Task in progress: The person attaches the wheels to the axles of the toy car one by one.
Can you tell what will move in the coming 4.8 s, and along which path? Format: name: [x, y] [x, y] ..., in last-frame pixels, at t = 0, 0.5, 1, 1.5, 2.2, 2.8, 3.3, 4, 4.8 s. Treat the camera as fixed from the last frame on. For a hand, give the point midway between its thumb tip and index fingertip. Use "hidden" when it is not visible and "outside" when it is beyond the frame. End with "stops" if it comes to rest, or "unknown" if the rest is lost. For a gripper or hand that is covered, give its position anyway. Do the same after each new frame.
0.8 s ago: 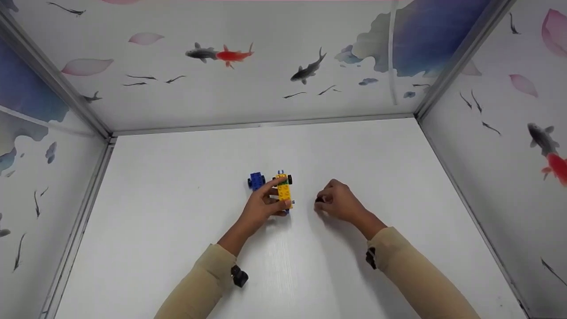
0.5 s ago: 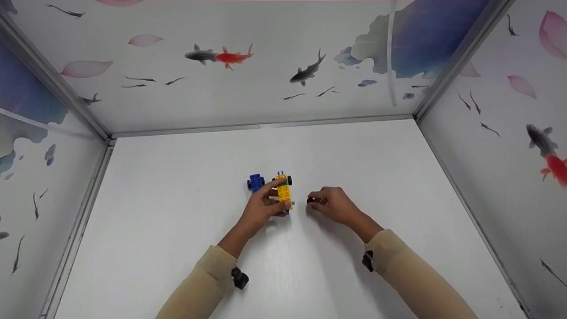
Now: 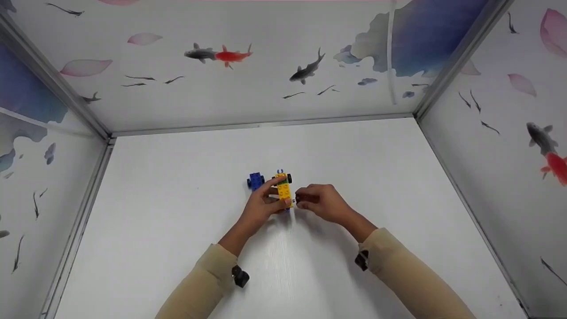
yellow toy block car: [283, 191] [284, 191] [284, 190] [284, 189] [287, 190] [290, 192] [292, 194] stops
right hand: [299, 201] [297, 202] [296, 202] [295, 202] [297, 200] [292, 192] [293, 194] stops

